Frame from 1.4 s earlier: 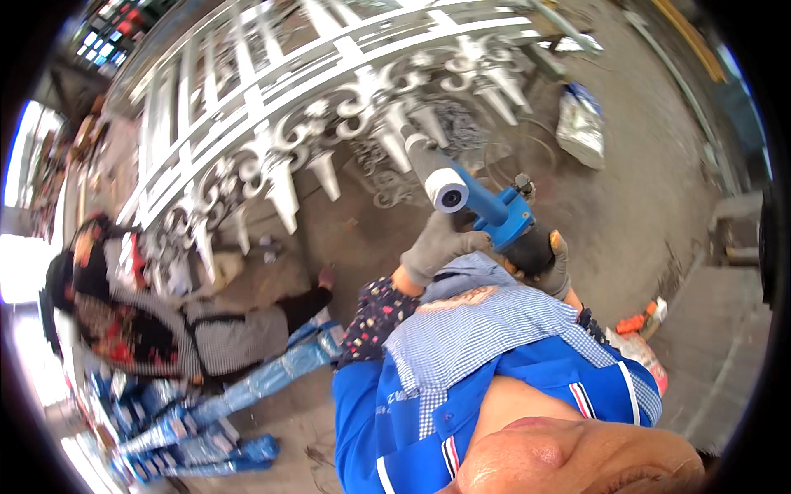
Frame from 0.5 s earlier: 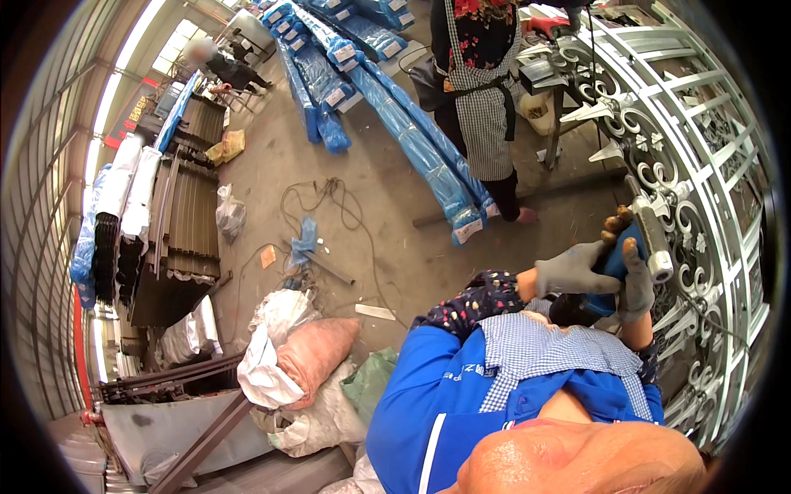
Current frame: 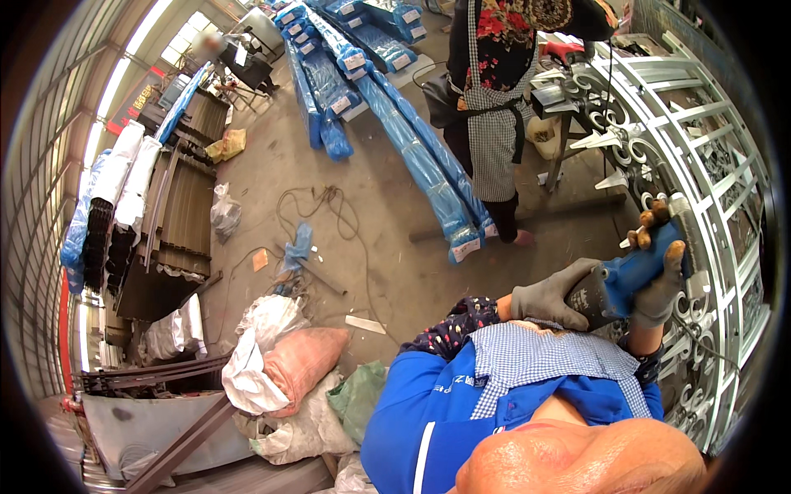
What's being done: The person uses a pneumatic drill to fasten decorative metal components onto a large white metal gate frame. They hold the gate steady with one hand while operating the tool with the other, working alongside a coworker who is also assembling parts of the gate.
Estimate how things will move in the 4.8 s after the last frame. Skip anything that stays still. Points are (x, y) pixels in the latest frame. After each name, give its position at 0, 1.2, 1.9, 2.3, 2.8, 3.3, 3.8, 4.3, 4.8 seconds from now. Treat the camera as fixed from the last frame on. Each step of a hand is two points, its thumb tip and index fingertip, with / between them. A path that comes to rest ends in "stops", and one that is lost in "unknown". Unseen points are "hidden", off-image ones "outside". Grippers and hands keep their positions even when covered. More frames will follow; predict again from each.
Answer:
blue pneumatic rivet gun: (630, 274) (597, 289) (594, 297) (596, 288) (667, 286) (694, 252) (703, 263) (686, 172) (662, 131)
left hand: (581, 330)/(606, 264) (548, 346)/(578, 301) (551, 354)/(580, 309) (558, 342)/(581, 303) (550, 258)/(552, 248) (563, 160)/(558, 162) (588, 143)/(588, 154) (595, 151)/(594, 161) (598, 158)/(598, 171)
right hand: (680, 246)/(656, 204) (624, 265)/(610, 247) (620, 272)/(610, 249) (625, 251)/(612, 235) (693, 252)/(683, 239) (713, 220)/(696, 214) (722, 237)/(705, 234) (694, 132)/(683, 151) (661, 89)/(662, 116)

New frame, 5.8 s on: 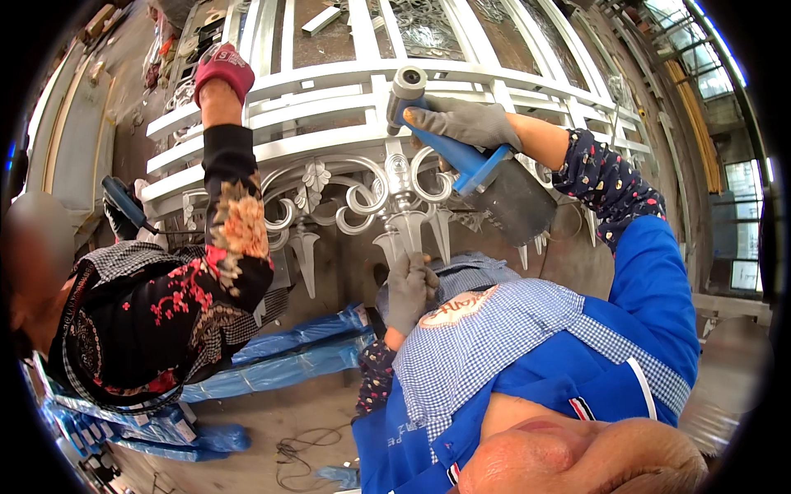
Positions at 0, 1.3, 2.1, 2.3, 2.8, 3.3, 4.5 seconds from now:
blue pneumatic rivet gun: (470, 163) (510, 188) (499, 211) (492, 206) (482, 205) (469, 201) (541, 161)
left hand: (417, 253)/(428, 261) (413, 253)/(423, 261) (413, 251)/(424, 258) (415, 249)/(425, 256) (417, 253)/(428, 260) (413, 252)/(424, 258) (399, 267)/(399, 264)
right hand: (406, 110)/(405, 116) (462, 134)/(435, 134) (452, 156)/(430, 157) (439, 147)/(423, 151) (427, 150)/(413, 153) (409, 154)/(401, 147) (515, 109)/(514, 78)

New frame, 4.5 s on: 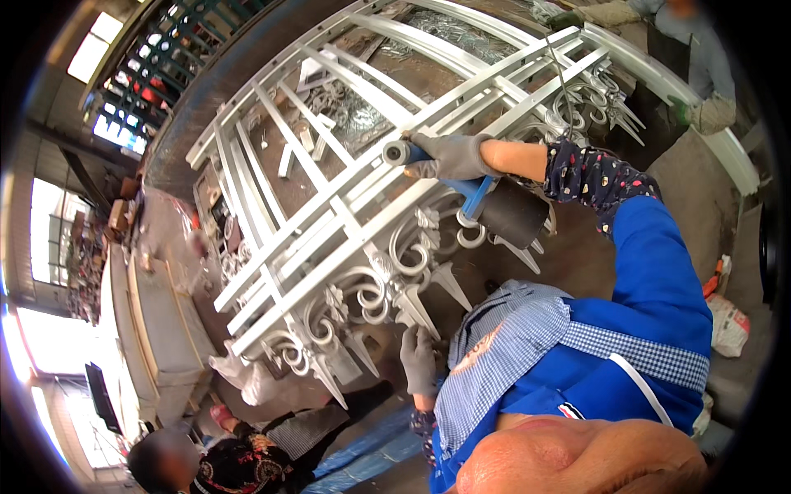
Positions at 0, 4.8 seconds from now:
blue pneumatic rivet gun: (467, 189) (383, 208)
left hand: (421, 330)/(425, 326) (368, 250)/(359, 246)
right hand: (406, 177)/(404, 140) (488, 81)/(485, 80)

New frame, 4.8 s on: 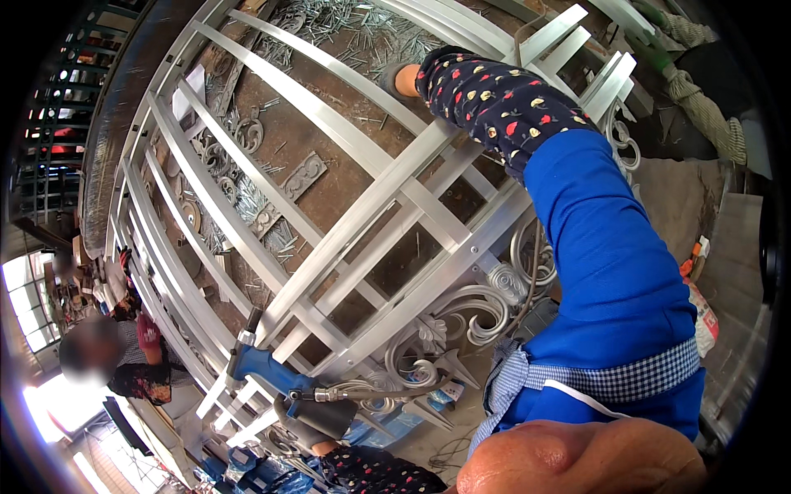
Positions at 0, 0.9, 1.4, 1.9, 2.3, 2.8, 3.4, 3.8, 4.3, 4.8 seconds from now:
small metal rivet: hidden hidden (352, 473) (295, 459) (284, 452) (256, 428) (236, 412) (234, 410) hidden hidden
left hand: (290, 401)/(281, 392) (291, 414)/(279, 409) (362, 481)/(360, 468) (330, 478)/(330, 472) (318, 464)/(328, 458) (318, 454)/(327, 454) (328, 462)/(339, 460) (313, 460)/(322, 456) stops
right hand: (407, 93)/(402, 87) (396, 355)/(400, 328) (357, 481)/(359, 473) (298, 461)/(298, 456) (283, 452)/(282, 448) (255, 431)/(255, 424) (236, 414)/(237, 410) (239, 413)/(237, 410) (246, 413)/(243, 411) (250, 413)/(246, 411)

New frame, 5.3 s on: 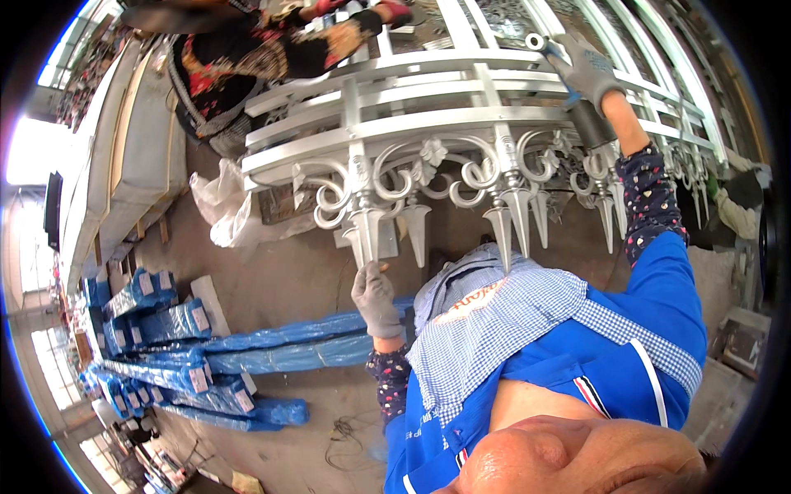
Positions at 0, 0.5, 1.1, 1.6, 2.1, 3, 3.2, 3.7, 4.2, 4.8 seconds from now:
blue pneumatic rivet gun: (573, 89) (562, 88) (646, 226) (649, 303) (673, 288) (405, 204) (401, 199) (401, 187) (403, 185) (413, 182)
left hand: (371, 262)/(385, 267) (364, 260)/(378, 264) (369, 271)/(370, 261) (356, 267)/(364, 265) (360, 258)/(373, 262) (386, 256)/(397, 261) (386, 258)/(397, 263) stops
right hand: (547, 64)/(555, 40) (535, 67)/(543, 56) (633, 191)/(631, 172) (663, 267)/(655, 245) (684, 304)/(653, 220) (316, 168)/(354, 152) (316, 163)/(354, 156) (319, 159)/(362, 160) (323, 147)/(363, 157) (336, 145)/(371, 148)

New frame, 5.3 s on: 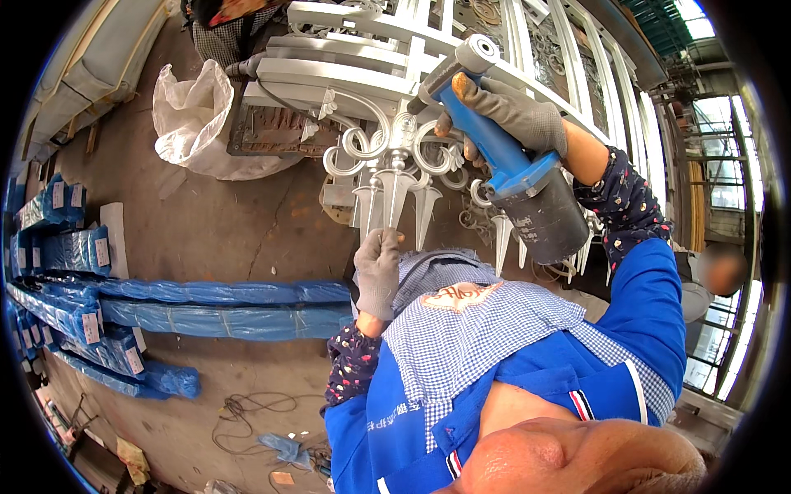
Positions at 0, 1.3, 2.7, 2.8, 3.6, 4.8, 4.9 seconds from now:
blue pneumatic rivet gun: (507, 158) (509, 156) (564, 198) (562, 200) (543, 203) (549, 197) (549, 197)
left hand: (392, 231)/(400, 241) (392, 232)/(400, 241) (353, 145)/(371, 111) (353, 143)/(368, 112) (299, 113)/(304, 108) (320, 105)/(327, 101) (319, 106)/(326, 102)
right hand: (456, 85)/(440, 106) (459, 83)/(445, 104) (568, 154)/(525, 157) (566, 156)/(526, 157) (558, 166)/(524, 172) (575, 158)/(527, 155) (573, 158)/(525, 154)

